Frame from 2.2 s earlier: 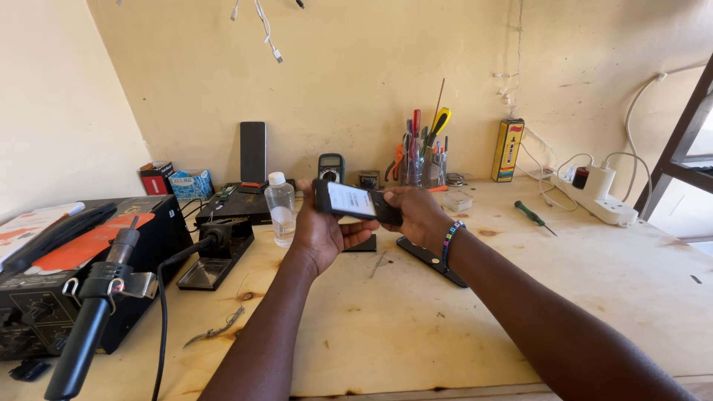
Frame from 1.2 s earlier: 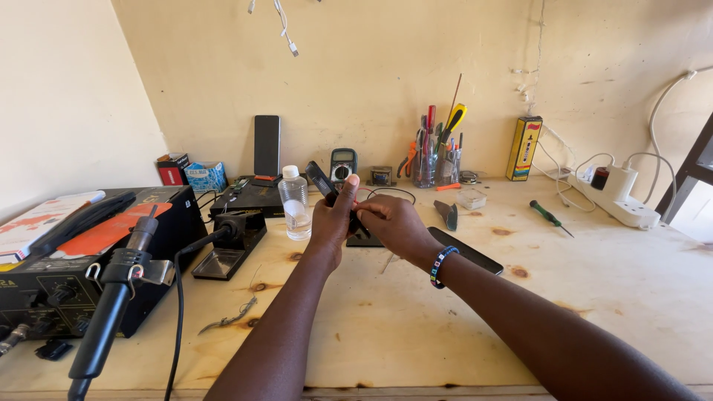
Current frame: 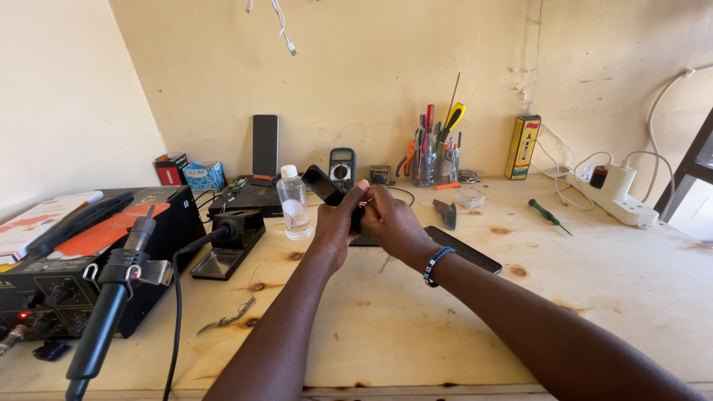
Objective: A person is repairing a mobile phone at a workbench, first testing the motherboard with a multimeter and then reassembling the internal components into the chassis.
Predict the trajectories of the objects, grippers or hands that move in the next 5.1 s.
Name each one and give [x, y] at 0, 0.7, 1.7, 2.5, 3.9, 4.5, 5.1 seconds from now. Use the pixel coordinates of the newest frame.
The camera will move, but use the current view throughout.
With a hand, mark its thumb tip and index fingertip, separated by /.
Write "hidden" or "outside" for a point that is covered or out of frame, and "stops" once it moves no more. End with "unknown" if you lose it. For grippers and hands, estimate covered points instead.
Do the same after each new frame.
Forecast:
small black motherboard cover plate: hidden hidden hidden hidden [366, 200] [367, 199] [373, 256]
left hand: [372, 177]/[366, 196] [364, 188]/[357, 195] [359, 188]/[345, 185] [359, 186]/[341, 184] [364, 186]/[337, 185] [364, 182]/[346, 179] [340, 197]/[341, 174]
right hand: [371, 210]/[365, 200] [369, 199]/[363, 191] [368, 205]/[356, 201] [366, 202]/[354, 201] [373, 198]/[364, 194] [379, 192]/[370, 180] [403, 215]/[396, 212]

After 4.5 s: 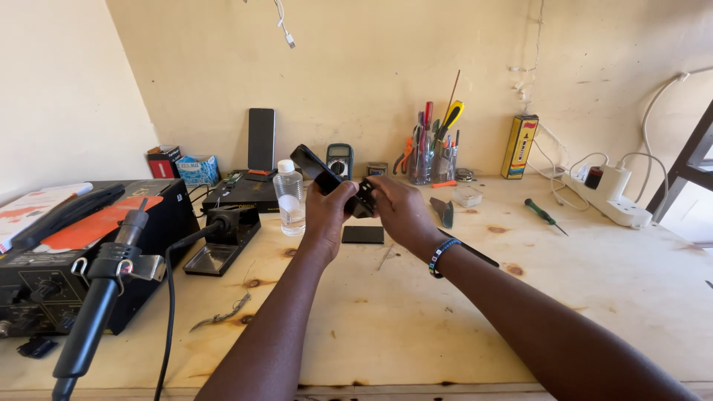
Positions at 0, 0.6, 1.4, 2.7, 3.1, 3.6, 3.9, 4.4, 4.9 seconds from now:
opened black smartphone with white battery label: [329, 179] [321, 188] [345, 197] [357, 202] [361, 207] [368, 216] [372, 222] [385, 222] [386, 216]
small black motherboard cover plate: [365, 196] [371, 253] stops
left hand: [363, 179]/[343, 176] [337, 194]/[339, 170] [353, 195]/[357, 181] [371, 191]/[365, 181] [380, 195]/[369, 196] [386, 203]/[369, 203] [385, 207]/[364, 210] [383, 217]/[384, 208] [395, 224]/[387, 198]
right hand: [377, 190]/[368, 177] [401, 214]/[394, 210] [442, 251]/[441, 246] [400, 211]/[403, 202] [399, 212]/[397, 203] [400, 213]/[391, 212] [388, 222]/[377, 223] [388, 225]/[383, 228] [395, 216]/[387, 212]

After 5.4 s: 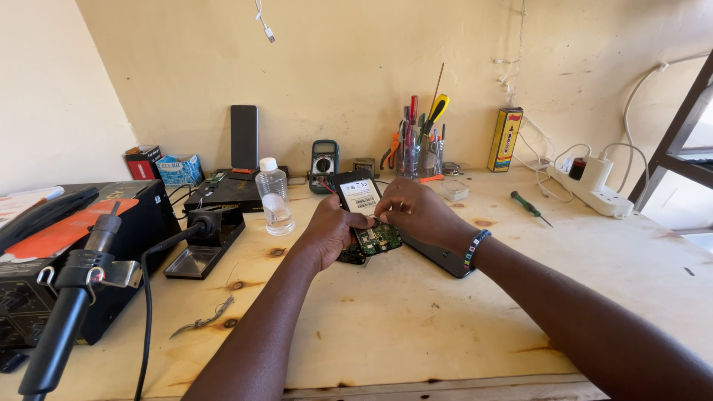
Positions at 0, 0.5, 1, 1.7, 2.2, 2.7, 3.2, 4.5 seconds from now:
opened black smartphone with white battery label: [367, 212] [365, 212] [364, 210] [353, 192] stops
left hand: [376, 222]/[366, 195] [374, 221]/[365, 194] [373, 219]/[361, 194] [368, 205]/[344, 178] [369, 205]/[346, 178] [370, 206]/[346, 179] stops
right hand: [380, 215]/[377, 210] [378, 219]/[371, 216] [379, 212]/[373, 204] [374, 209]/[381, 195] stops

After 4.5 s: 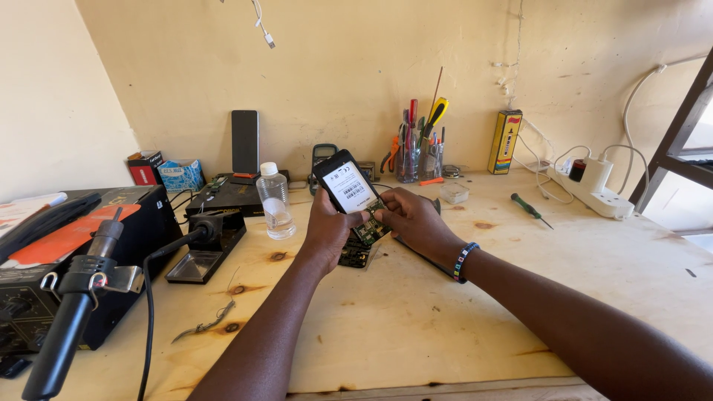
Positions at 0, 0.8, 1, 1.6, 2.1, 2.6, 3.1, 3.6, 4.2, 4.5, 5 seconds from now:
left hand: [372, 214]/[350, 185] [371, 213]/[351, 186] [372, 213]/[350, 186] [371, 216]/[350, 189] [373, 215]/[355, 186] [369, 214]/[355, 183] [369, 213]/[353, 184] [372, 213]/[356, 186] [355, 203]/[343, 182] [347, 205]/[332, 185] [352, 208]/[337, 187]
right hand: [375, 212]/[378, 199] [375, 210]/[379, 196] [375, 209]/[379, 196] [375, 208]/[376, 199] [373, 211]/[376, 205] [376, 212]/[380, 207] [378, 214]/[378, 208] [376, 210]/[381, 206] [380, 211]/[376, 202] [369, 224]/[363, 219] [368, 229]/[362, 229]

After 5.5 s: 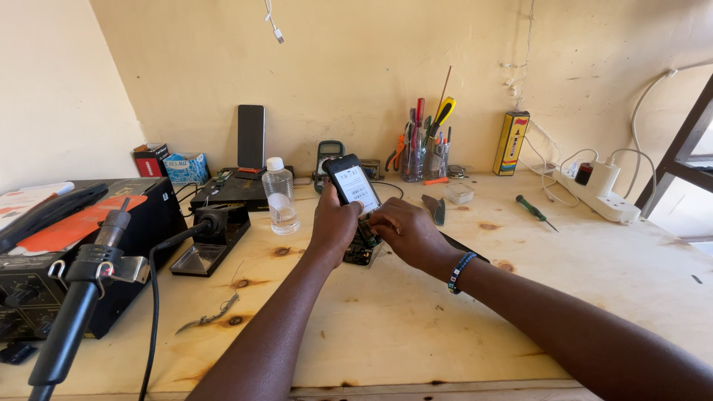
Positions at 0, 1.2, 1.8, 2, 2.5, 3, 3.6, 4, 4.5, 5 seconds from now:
left hand: [358, 203]/[344, 181] [359, 201]/[343, 178] [360, 198]/[339, 174] [362, 198]/[340, 173] [365, 197]/[350, 173] [365, 197]/[349, 172] [364, 195]/[350, 172] [369, 193]/[357, 173] [367, 194]/[356, 175] [364, 195]/[352, 175]

